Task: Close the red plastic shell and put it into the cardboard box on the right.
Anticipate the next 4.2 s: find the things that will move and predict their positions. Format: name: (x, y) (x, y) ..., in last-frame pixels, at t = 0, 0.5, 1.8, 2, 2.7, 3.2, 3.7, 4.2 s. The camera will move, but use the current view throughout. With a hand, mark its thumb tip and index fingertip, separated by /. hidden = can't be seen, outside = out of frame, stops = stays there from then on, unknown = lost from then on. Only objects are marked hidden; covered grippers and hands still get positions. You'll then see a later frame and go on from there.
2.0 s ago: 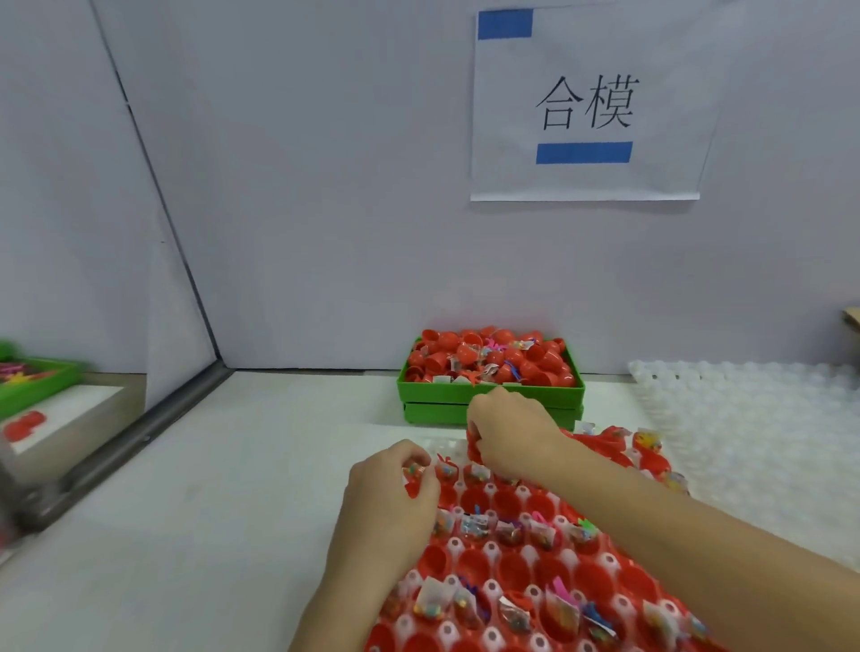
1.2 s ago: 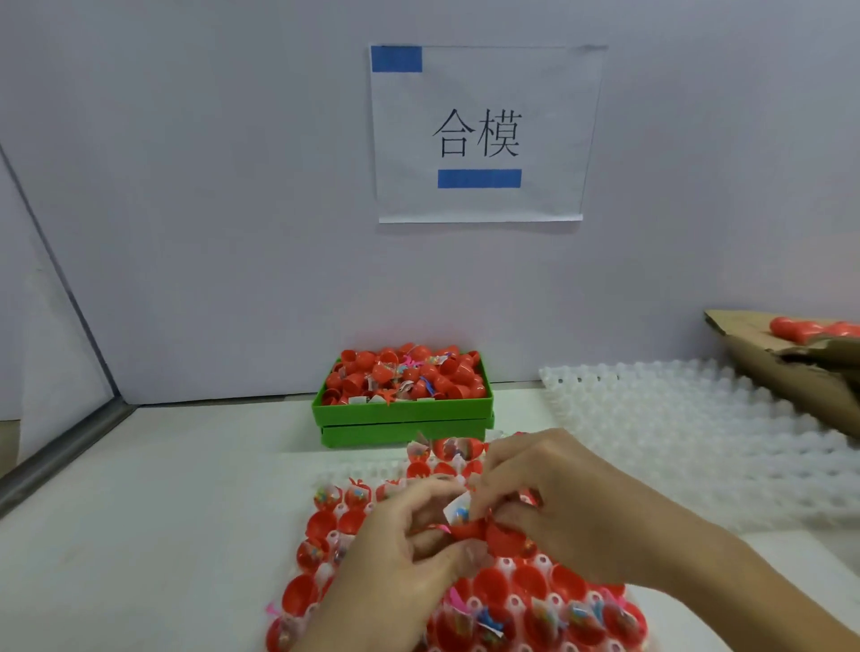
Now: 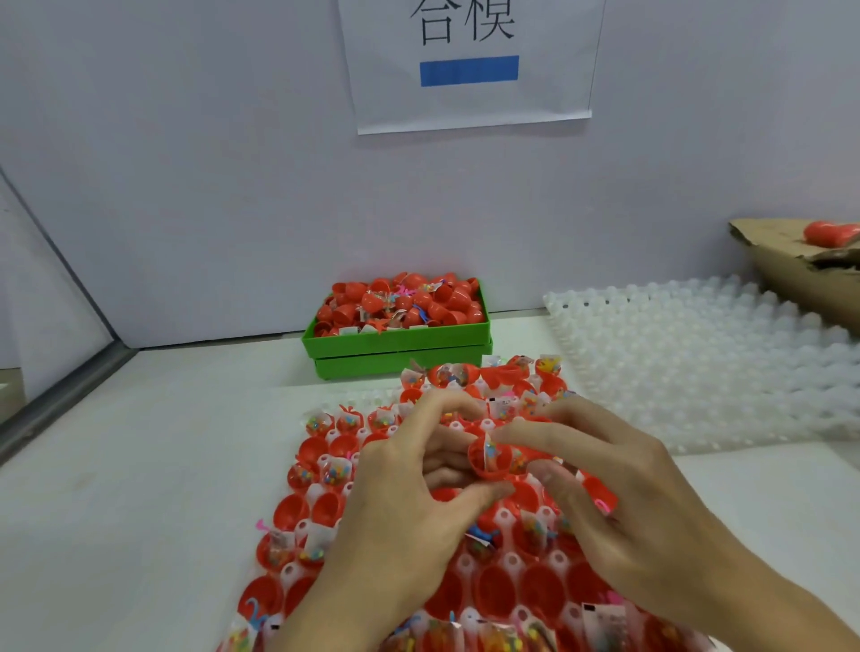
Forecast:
red plastic egg shell: (503, 456) (508, 452) (515, 436) (516, 433) (511, 447) (512, 441) (503, 442) (503, 452)
left hand: (520, 491)/(502, 420) (507, 479)/(519, 433) (516, 480)/(505, 433) (513, 454)/(503, 422) (509, 459)/(518, 418) (517, 464)/(494, 373) (506, 468)/(514, 415) (535, 479)/(520, 423)
right hand: (530, 457)/(489, 429) (534, 452)/(508, 438) (530, 466)/(543, 405) (534, 462)/(541, 412) (520, 469)/(512, 421) (518, 473)/(519, 413) (520, 479)/(513, 407) (508, 478)/(496, 418)

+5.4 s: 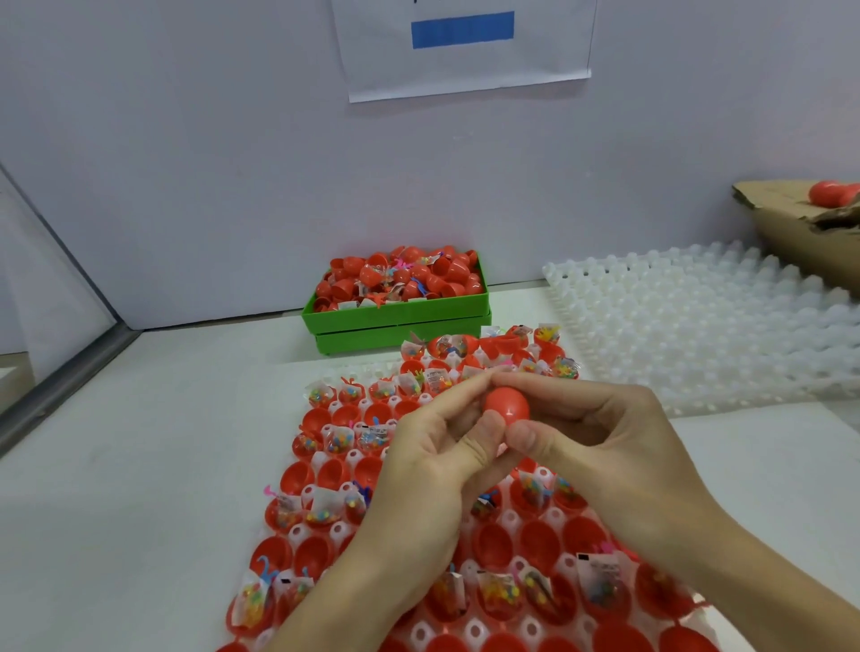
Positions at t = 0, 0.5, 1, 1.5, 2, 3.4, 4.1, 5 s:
red plastic egg shell: (507, 407) (505, 406) (498, 393) (489, 393) (494, 395) hidden hidden hidden
red plastic egg shell: (413, 356) (413, 356) (413, 356) (413, 356) (413, 356) (413, 356) (413, 356) (423, 371)
left hand: (497, 414)/(512, 367) (514, 429)/(514, 384) (509, 399)/(499, 358) (498, 404)/(477, 365) (496, 411)/(484, 370) (475, 451)/(501, 417) (393, 398)/(398, 377) (405, 390)/(385, 343)
right hand: (515, 438)/(492, 377) (521, 421)/(512, 382) (517, 413)/(505, 367) (510, 419)/(505, 372) (511, 420)/(514, 379) (750, 185)/(718, 190) (414, 344)/(427, 364) (420, 360)/(396, 364)

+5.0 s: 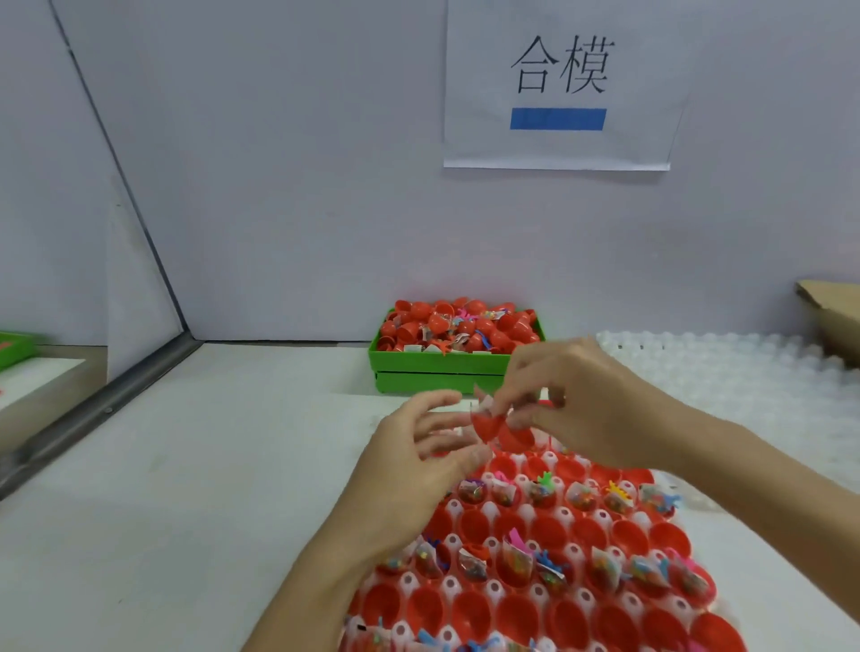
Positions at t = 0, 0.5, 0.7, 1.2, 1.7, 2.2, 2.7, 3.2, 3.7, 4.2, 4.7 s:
red plastic egg shell: (500, 429) (561, 474) (583, 480) (593, 476) (583, 481) (589, 478) (606, 477) (599, 483) (594, 481) (596, 484) (590, 492)
left hand: (490, 448)/(470, 398) (566, 496)/(558, 451) (580, 515)/(574, 463) (593, 500)/(592, 472) (595, 484)/(589, 466) (597, 492)/(582, 464) (600, 499)/(603, 491) (614, 506)/(618, 479) (614, 504)/(625, 448) (600, 515)/(619, 468) (595, 523)/(610, 470)
right hand: (505, 420)/(485, 421) (577, 512)/(566, 459) (605, 512)/(602, 459) (613, 505)/(617, 456) (625, 494)/(585, 462) (622, 491)/(598, 471) (611, 511)/(628, 455) (618, 515)/(621, 453) (613, 507)/(614, 452) (619, 512)/(617, 455) (615, 519)/(610, 468)

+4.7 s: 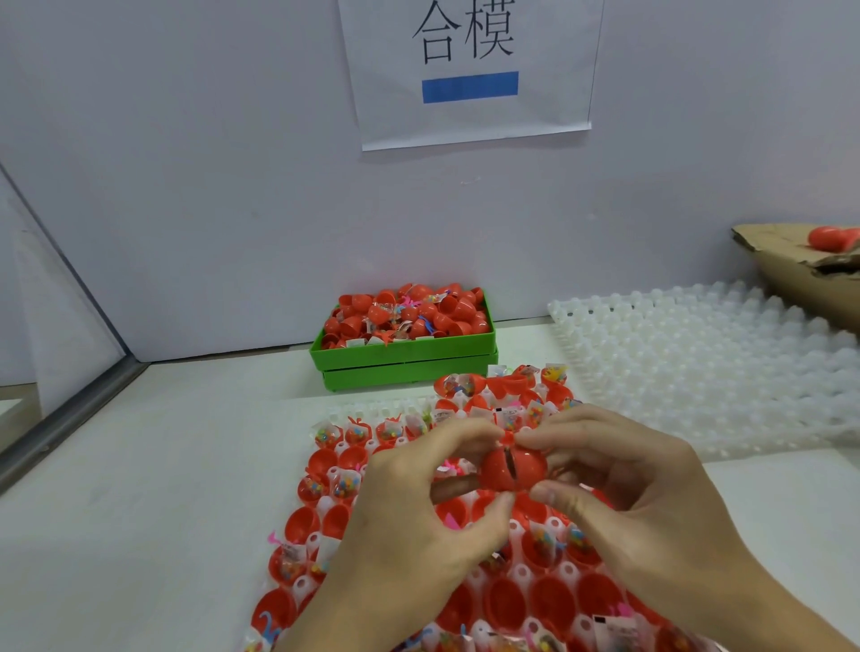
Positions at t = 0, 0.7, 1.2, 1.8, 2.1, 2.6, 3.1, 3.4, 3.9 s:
left hand: (513, 498)/(521, 443) (524, 488)/(518, 434) (520, 484)/(516, 438) (501, 477)/(518, 452) (504, 470)/(523, 433) (494, 468)/(514, 440) (503, 471)/(520, 415) (511, 481)/(533, 424) (515, 486)/(528, 428)
right hand: (530, 492)/(515, 441) (526, 481)/(514, 426) (524, 484)/(518, 446) (512, 504)/(509, 448) (512, 498)/(514, 445) (514, 499)/(513, 441) (515, 491)/(514, 435) (522, 489)/(516, 433) (522, 472)/(522, 417)

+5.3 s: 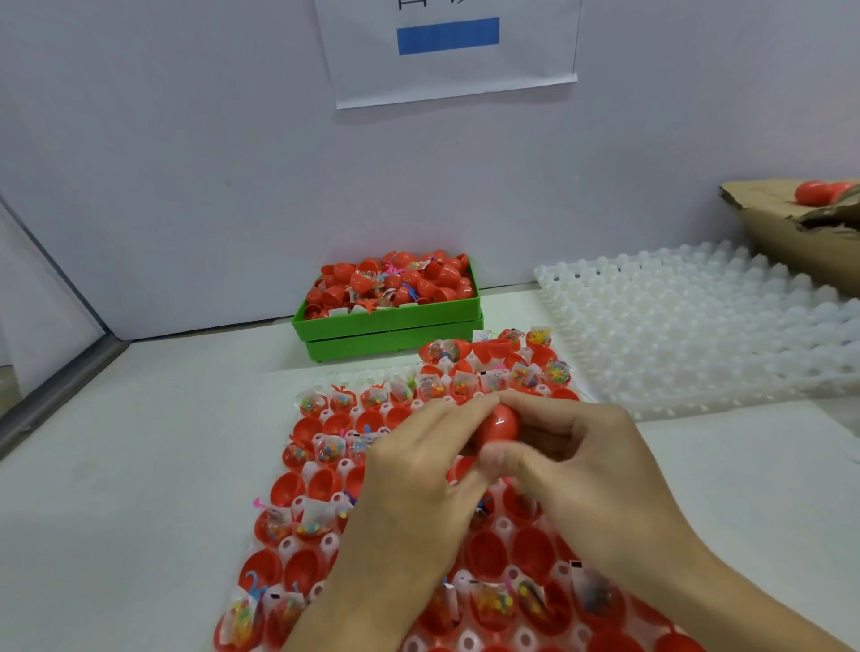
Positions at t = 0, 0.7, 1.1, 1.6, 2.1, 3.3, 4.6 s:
red plastic egg shell: (496, 426) (494, 429) (483, 413) (499, 424) (486, 422) (491, 399) (625, 287)
left hand: (506, 448)/(505, 386) (514, 441)/(528, 393) (467, 397)/(503, 376) (499, 436)/(503, 398) (508, 448)/(490, 382) (503, 429)/(493, 391) unknown
right hand: (475, 452)/(468, 414) (488, 447)/(464, 410) (490, 440)/(466, 389) (503, 443)/(499, 403) (502, 423)/(489, 395) (520, 395)/(474, 430) (630, 284)/(615, 291)

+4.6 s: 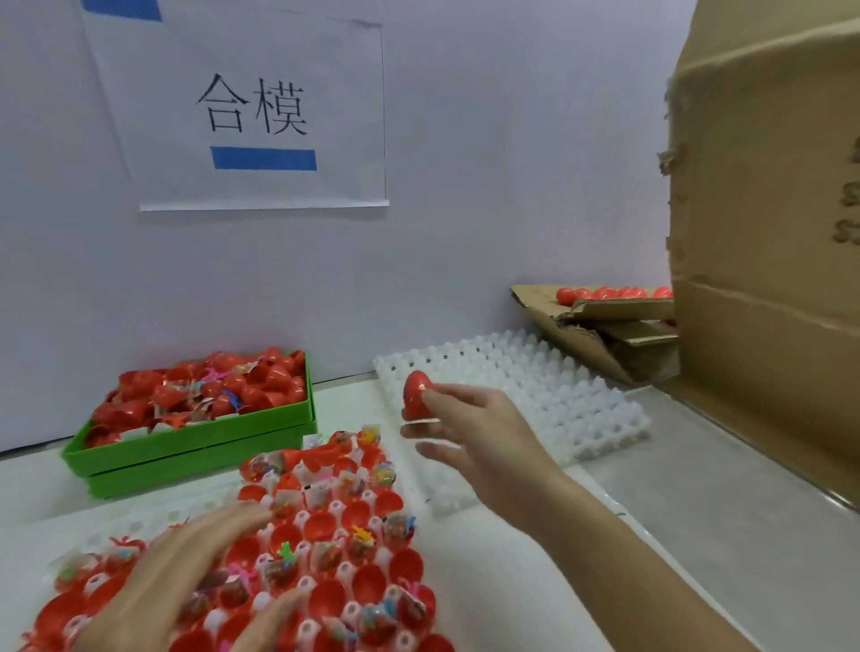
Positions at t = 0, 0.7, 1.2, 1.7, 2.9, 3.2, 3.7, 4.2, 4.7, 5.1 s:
red plastic egg shell: (270, 464) (270, 464) (270, 464) (265, 464) (179, 505) (197, 530) (273, 561) (275, 572) (265, 582) (268, 576)
right hand: (422, 394)/(410, 401) (500, 332)/(479, 319) (330, 531)/(311, 541) (255, 452)/(242, 435) (157, 494)/(177, 489) (191, 521)/(196, 543) (299, 586)/(286, 555) (300, 586)/(286, 551) (285, 595)/(272, 554) (289, 581)/(268, 523)

